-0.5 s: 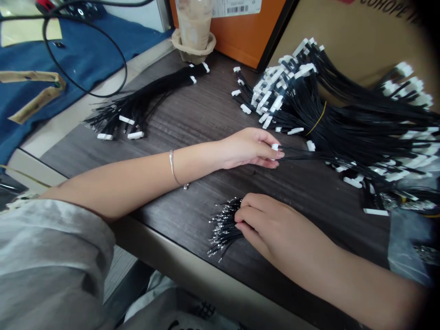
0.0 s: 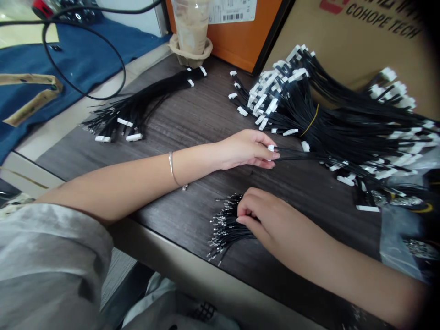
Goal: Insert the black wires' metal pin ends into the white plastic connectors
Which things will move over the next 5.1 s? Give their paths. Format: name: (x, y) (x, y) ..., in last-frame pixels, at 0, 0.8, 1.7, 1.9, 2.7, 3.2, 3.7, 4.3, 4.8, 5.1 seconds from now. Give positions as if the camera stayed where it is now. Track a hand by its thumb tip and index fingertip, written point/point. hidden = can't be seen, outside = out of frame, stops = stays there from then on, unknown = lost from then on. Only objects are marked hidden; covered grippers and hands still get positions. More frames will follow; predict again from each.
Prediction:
black wire harness with white connectors: (311, 156) (317, 156) (331, 152) (335, 149) (329, 153) (327, 151) (327, 150) (326, 152) (324, 151) (321, 151)
single black wire with metal pins: hidden (302, 217) (360, 187) (373, 181) (323, 176) (319, 177) (322, 175) (320, 177) (318, 176) (316, 172)
left hand: (278, 158)/(277, 148) (278, 158)/(278, 149) (283, 156)/(284, 149) (286, 158)/(286, 151) (282, 165)/(296, 152) (281, 162)/(291, 150) (283, 160)/(287, 149) stops
right hand: (245, 217)/(243, 226) (259, 195)/(254, 199) unknown

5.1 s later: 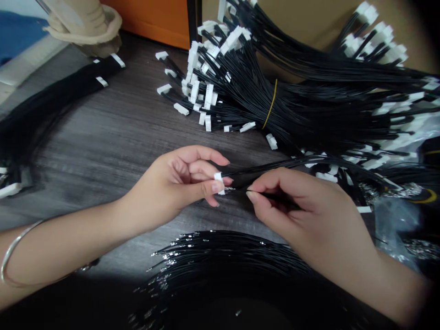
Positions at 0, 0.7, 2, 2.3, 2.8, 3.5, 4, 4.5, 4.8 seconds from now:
black wire harness with white connectors: (278, 166) (279, 161) (285, 160) (287, 161) (287, 161) (285, 159) (285, 158) (255, 172) (256, 166)
single black wire with metal pins: (278, 197) (276, 191) (274, 193) (271, 196) (273, 192) (263, 194) (261, 193) (292, 178) (283, 180)
left hand: (226, 185)/(229, 165) (228, 184)/(230, 165) (227, 188)/(234, 167) (229, 189)/(235, 167) (229, 189)/(235, 168) (231, 193)/(234, 174) (232, 191)/(233, 172) (228, 182)/(229, 167) (225, 181)/(231, 165)
right hand: (256, 196)/(254, 203) (249, 191)/(242, 199) (246, 192)/(249, 206) (244, 194)/(245, 206) (244, 193)/(243, 209) (238, 193)/(231, 203) (236, 192)/(229, 202) (263, 177)/(245, 176) (259, 183)/(256, 180)

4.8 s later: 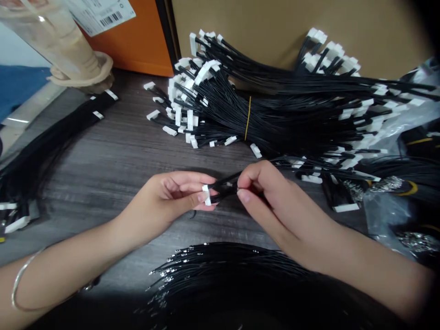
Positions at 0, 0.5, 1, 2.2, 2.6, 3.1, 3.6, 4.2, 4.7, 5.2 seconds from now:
black wire harness with white connectors: (237, 179) (257, 171) (259, 169) (218, 195) (219, 195) (221, 193) (222, 192) (241, 183) (249, 177) (262, 170)
single black wire with metal pins: (260, 191) (252, 202) (249, 209) (249, 201) (249, 200) (246, 203) hidden hidden hidden hidden
single black wire with metal pins: hidden hidden hidden hidden hidden hidden hidden (233, 250) (244, 237) (250, 201)
left hand: (211, 195)/(216, 180) (212, 205)/(218, 179) (212, 201)/(218, 178) (211, 200)/(212, 170) (213, 202)/(214, 173) (212, 201)/(214, 174) (212, 201)/(215, 177) (209, 200)/(213, 177) (208, 197)/(210, 175) (211, 200)/(212, 178)
right hand: (239, 195)/(237, 193) (235, 204)/(235, 215) (229, 203)/(226, 210) (232, 198)/(228, 204) (230, 197)/(228, 206) (229, 200)/(227, 208) (230, 224)/(221, 223) (210, 252)/(206, 259) (224, 236)/(220, 247) (236, 197)/(229, 205)

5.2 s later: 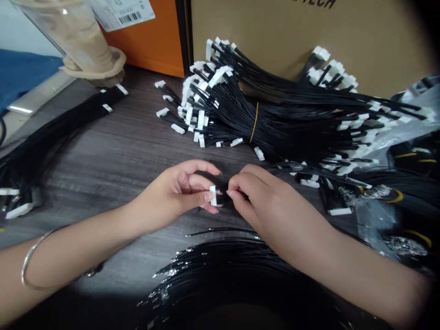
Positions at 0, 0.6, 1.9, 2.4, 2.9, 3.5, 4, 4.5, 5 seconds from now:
black wire harness with white connectors: (268, 171) (268, 169) (263, 170) (239, 183) stops
single black wire with metal pins: (254, 232) (254, 232) (255, 233) (271, 191) (271, 191) (272, 195) (272, 192) stops
right hand: (240, 195)/(233, 202) (235, 191)/(235, 198) (235, 225)/(231, 233) (249, 187)/(249, 195) (251, 187)/(253, 197) (251, 188)/(258, 202) (251, 188)/(256, 201) (253, 189)/(254, 200) (254, 189)/(252, 199)

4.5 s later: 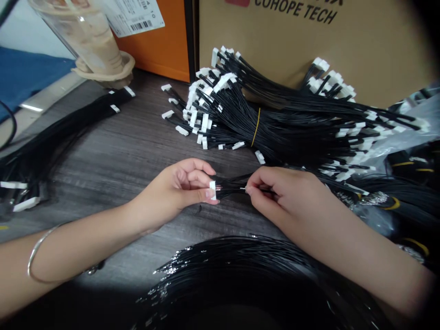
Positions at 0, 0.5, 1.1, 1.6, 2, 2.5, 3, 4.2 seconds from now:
black wire harness with white connectors: (242, 182) (242, 182) (238, 185) (231, 191) (227, 186) (241, 183) (226, 188) (272, 201)
single black wire with metal pins: (272, 193) (273, 193) (269, 191) (263, 196) (255, 196) (272, 181) (253, 196) hidden
left hand: (219, 193)/(215, 175) (220, 193)/(214, 174) (220, 194)/(216, 177) (221, 199)/(219, 181) (220, 194)/(216, 177) (218, 193)/(217, 173) (220, 195)/(219, 175) (226, 213)/(229, 184)
right hand: (254, 190)/(254, 201) (254, 191)/(252, 200) (253, 189)/(251, 198) (245, 193)/(244, 204) (235, 193)/(230, 199) (254, 176)/(248, 180) (233, 193)/(232, 197) (258, 201)/(251, 199)

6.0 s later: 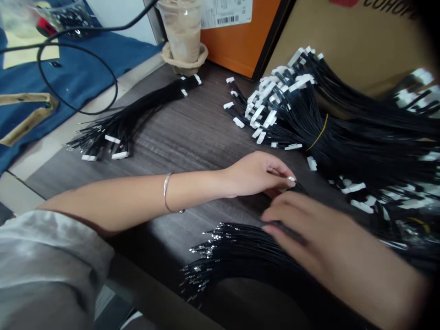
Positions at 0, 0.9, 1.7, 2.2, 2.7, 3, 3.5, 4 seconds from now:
black wire harness with white connectors: (302, 191) (308, 191) (290, 193) (290, 196) (289, 197) (289, 197) (286, 197) (282, 197)
single black wire with metal pins: hidden (322, 236) (321, 207) (322, 205) (321, 204) (322, 203) (315, 207) (309, 207)
left hand: (294, 185)/(297, 185) (293, 184)/(298, 183) (279, 186)/(282, 186) (279, 188)/(281, 187) (278, 189)/(279, 187) (278, 190)/(280, 188) (276, 191)/(279, 189) (276, 190)/(282, 191)

